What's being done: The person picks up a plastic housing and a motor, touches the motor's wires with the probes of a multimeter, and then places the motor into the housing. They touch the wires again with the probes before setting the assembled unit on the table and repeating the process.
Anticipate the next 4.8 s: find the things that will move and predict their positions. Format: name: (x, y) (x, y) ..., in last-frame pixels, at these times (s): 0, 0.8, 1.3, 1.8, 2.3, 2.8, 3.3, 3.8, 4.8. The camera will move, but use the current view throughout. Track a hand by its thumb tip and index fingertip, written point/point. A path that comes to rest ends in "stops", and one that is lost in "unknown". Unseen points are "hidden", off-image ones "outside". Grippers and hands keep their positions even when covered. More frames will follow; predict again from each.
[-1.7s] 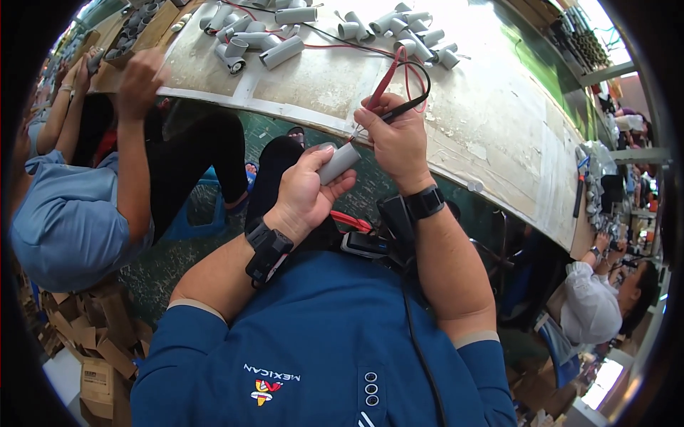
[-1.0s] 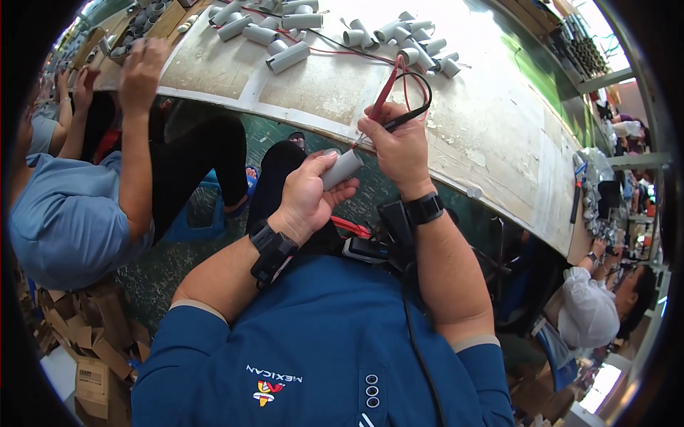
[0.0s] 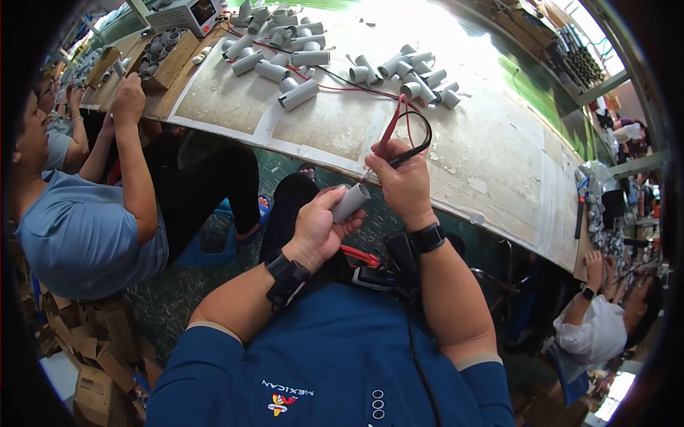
red and black multimeter probes: (392, 150) (390, 149) (436, 152) (427, 155) (425, 155) (423, 153) (428, 149) (417, 148) (414, 149)
gray plastic housing with motor: (349, 203) (350, 203) (239, 98) (235, 95) stops
gray plastic housing with motor: (363, 73) (363, 73) (363, 73) (363, 73) (363, 73) (369, 75) (369, 103) (374, 146) (371, 147)
left hand: (339, 188)/(348, 191) (338, 189)/(346, 191) (238, 82)/(228, 80) (333, 59)/(296, 41) (329, 61)/(299, 40) (352, 79)/(369, 58) (373, 114)/(363, 102) (383, 163)/(369, 138) (381, 165)/(368, 140)

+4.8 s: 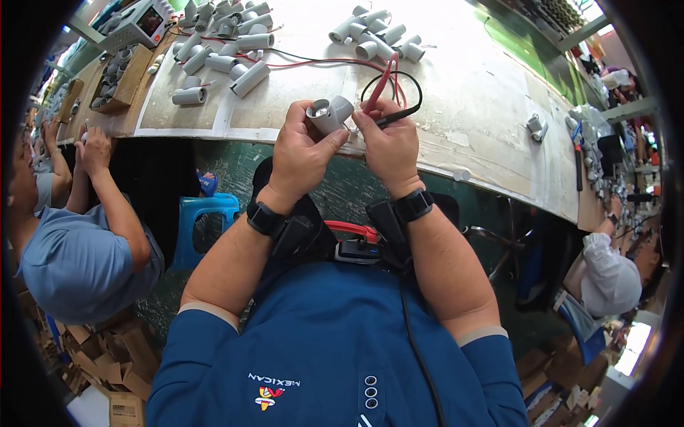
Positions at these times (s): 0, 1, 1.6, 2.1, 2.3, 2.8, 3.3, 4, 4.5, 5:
red and black multimeter probes: (379, 110) (376, 110) (378, 110) (436, 112) (426, 114) (422, 114) (424, 118) (387, 107) stops
gray plastic housing with motor: (327, 115) (326, 115) (327, 114) (190, 86) (181, 76) (193, 85) stops
gray plastic housing with motor: (343, 29) (343, 29) (343, 29) (343, 29) (343, 29) (352, 17) (334, 27) (330, 106) stops
left hand: (345, 133)/(327, 109) (342, 132)/(325, 108) (344, 131)/(326, 111) (201, 81)/(195, 78) (193, 74)/(176, 68) (344, 36)/(353, 12) (337, 50)/(320, 19) (345, 115)/(328, 102) stops
right hand: (354, 115)/(359, 108) (353, 115)/(358, 107) (353, 115)/(358, 108) (410, 110)/(411, 105) (406, 113)/(408, 107) (401, 116)/(403, 109) (401, 118)/(402, 110) (361, 108)/(364, 104) (364, 109)/(368, 106) (365, 108)/(370, 105)

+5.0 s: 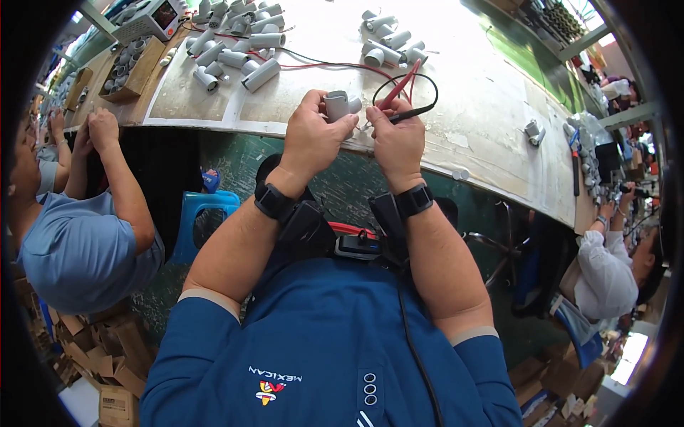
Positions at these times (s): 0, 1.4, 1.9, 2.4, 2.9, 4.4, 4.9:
red and black multimeter probes: (392, 108) hidden (392, 115) (392, 113) (444, 110) (418, 114) (378, 108)
gray plastic housing with motor: (339, 106) (337, 107) (336, 107) (334, 106) (209, 76) (199, 78) (199, 78)
gray plastic housing with motor: (379, 53) (379, 53) (379, 53) (379, 53) (379, 53) (345, 156) (341, 169)
left hand: (355, 117)/(337, 103) (356, 117)/(337, 105) (353, 116)/(337, 104) (354, 115)/(336, 108) (224, 71)/(220, 69) (328, 130)/(356, 145) (324, 145)/(349, 157)

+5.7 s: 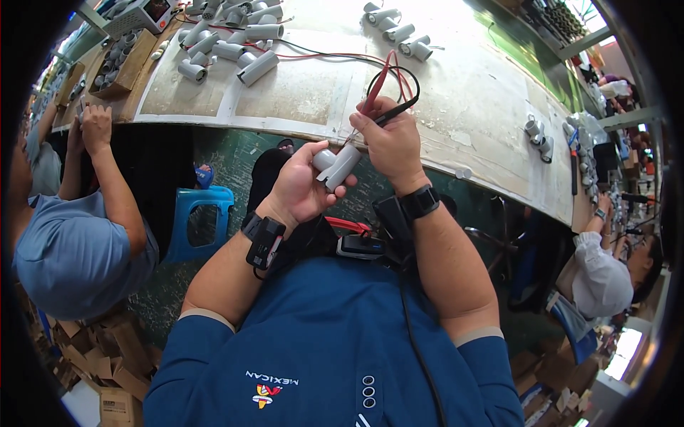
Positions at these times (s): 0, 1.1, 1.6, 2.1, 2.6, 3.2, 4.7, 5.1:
red and black multimeter probes: (376, 110) (376, 112) (376, 113) (376, 115) (381, 114) (449, 112) (447, 118) (375, 108)
gray plastic housing with motor: (340, 168) (341, 167) (342, 167) (343, 168) (341, 171) (207, 84) (204, 69) (204, 69)
gray plastic housing with motor: (400, 33) (400, 33) (400, 33) (400, 33) (400, 33) (400, 33) (349, 157) (329, 180)
left hand: (323, 143)/(349, 155) (324, 142)/(349, 153) (324, 143)/(350, 154) (324, 143)/(349, 154) (324, 143)/(350, 159) (208, 73)/(202, 75) (335, 120)/(354, 123) (326, 149)/(336, 164)

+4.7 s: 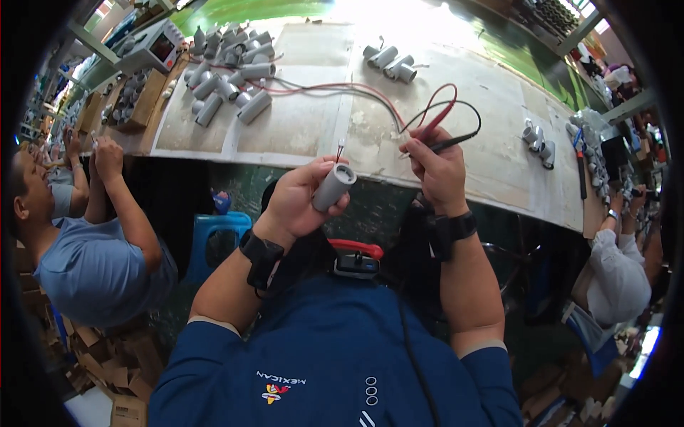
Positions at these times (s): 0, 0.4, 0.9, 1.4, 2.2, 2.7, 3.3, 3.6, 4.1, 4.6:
red and black multimeter probes: (433, 139) (360, 138) (352, 142) (362, 146) (362, 142) (379, 136) (399, 130) (406, 132) (415, 138) (405, 143)
gray plastic housing with motor: (335, 187) (325, 208) (329, 204) (339, 204) (336, 202) (337, 203) (320, 207) (219, 146) (179, 97) (195, 117)
left hand: (323, 152)/(342, 153) (322, 178)/(332, 193) (326, 177)/(334, 191) (335, 179)/(346, 193) (333, 177)/(344, 192) (333, 176)/(344, 192) (315, 184)/(324, 187) (234, 150)/(212, 140) (208, 93)/(183, 95) (385, 61)/(374, 52)
right hand: (409, 141)/(410, 134) (339, 147)/(341, 141) (331, 153)/(335, 146) (340, 157)/(343, 150) (339, 155)/(342, 147) unknown

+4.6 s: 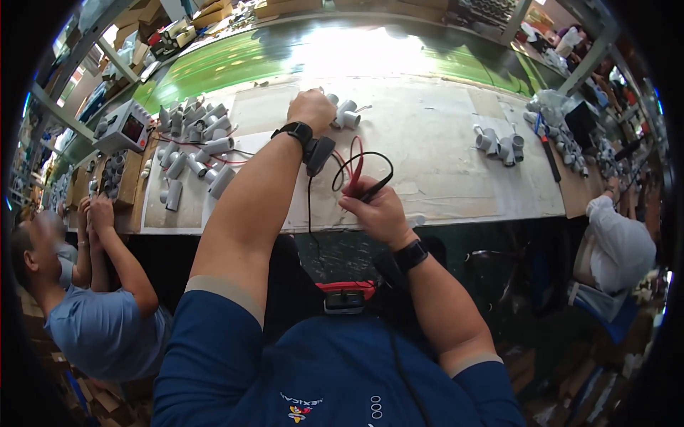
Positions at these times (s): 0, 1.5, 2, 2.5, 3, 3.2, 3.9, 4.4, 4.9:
red and black multimeter probes: (360, 187) (325, 192) (324, 195) (324, 196) (324, 195) (322, 196) (329, 193) (376, 170) (394, 170)
gray plastic housing with motor: (327, 104) (311, 252) (305, 253) (304, 254) (301, 255) (299, 255) (299, 253) (196, 202) (197, 185)
left hand: (332, 109)/(322, 102) (315, 257)/(319, 238) (306, 251)/(317, 239) (305, 251)/(315, 238) unknown
right hand: (345, 200)/(346, 193) (309, 211)/(312, 202) (309, 212)/(310, 203) (308, 213)/(310, 204) (309, 213)/(311, 204) (308, 213)/(309, 203) (314, 209)/(314, 201) (356, 180)/(356, 173) (374, 178)/(374, 171)

